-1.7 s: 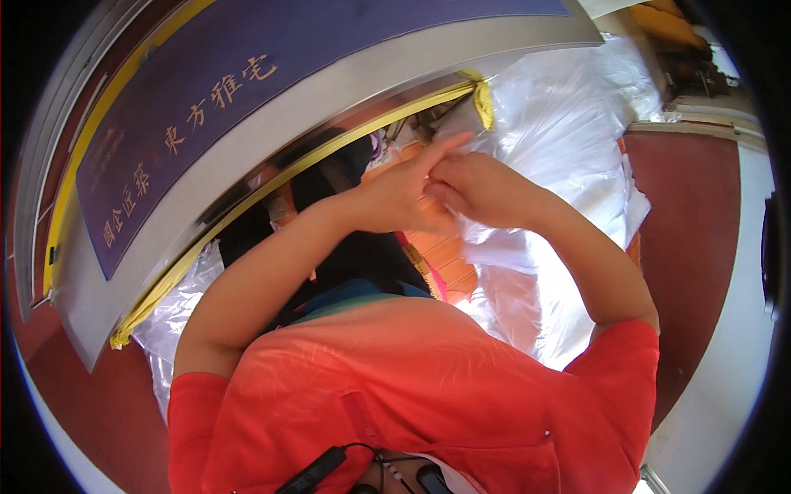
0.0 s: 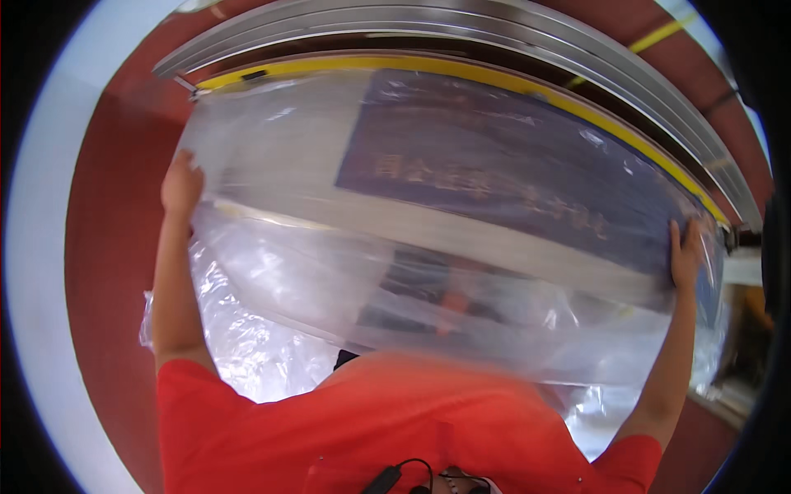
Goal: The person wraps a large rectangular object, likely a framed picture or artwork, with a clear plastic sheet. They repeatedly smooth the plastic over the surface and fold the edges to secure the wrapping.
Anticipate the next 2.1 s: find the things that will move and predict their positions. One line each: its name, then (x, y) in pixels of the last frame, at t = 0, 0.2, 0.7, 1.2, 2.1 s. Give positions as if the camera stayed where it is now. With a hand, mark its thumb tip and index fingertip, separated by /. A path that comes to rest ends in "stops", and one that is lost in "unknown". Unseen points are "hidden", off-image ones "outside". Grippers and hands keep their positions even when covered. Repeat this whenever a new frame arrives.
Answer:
clear plastic sheet: (433, 247) (412, 246) (410, 246) (539, 278) (536, 273)
left hand: (193, 168)/(191, 155) (260, 146)/(255, 120) (247, 152)/(225, 128) (342, 166)/(348, 132) (417, 102)/(449, 77)
right hand: (675, 226)/(693, 219) (677, 223)/(695, 212) (691, 251)/(705, 236) (664, 407)/(662, 411) (587, 439)/(585, 443)

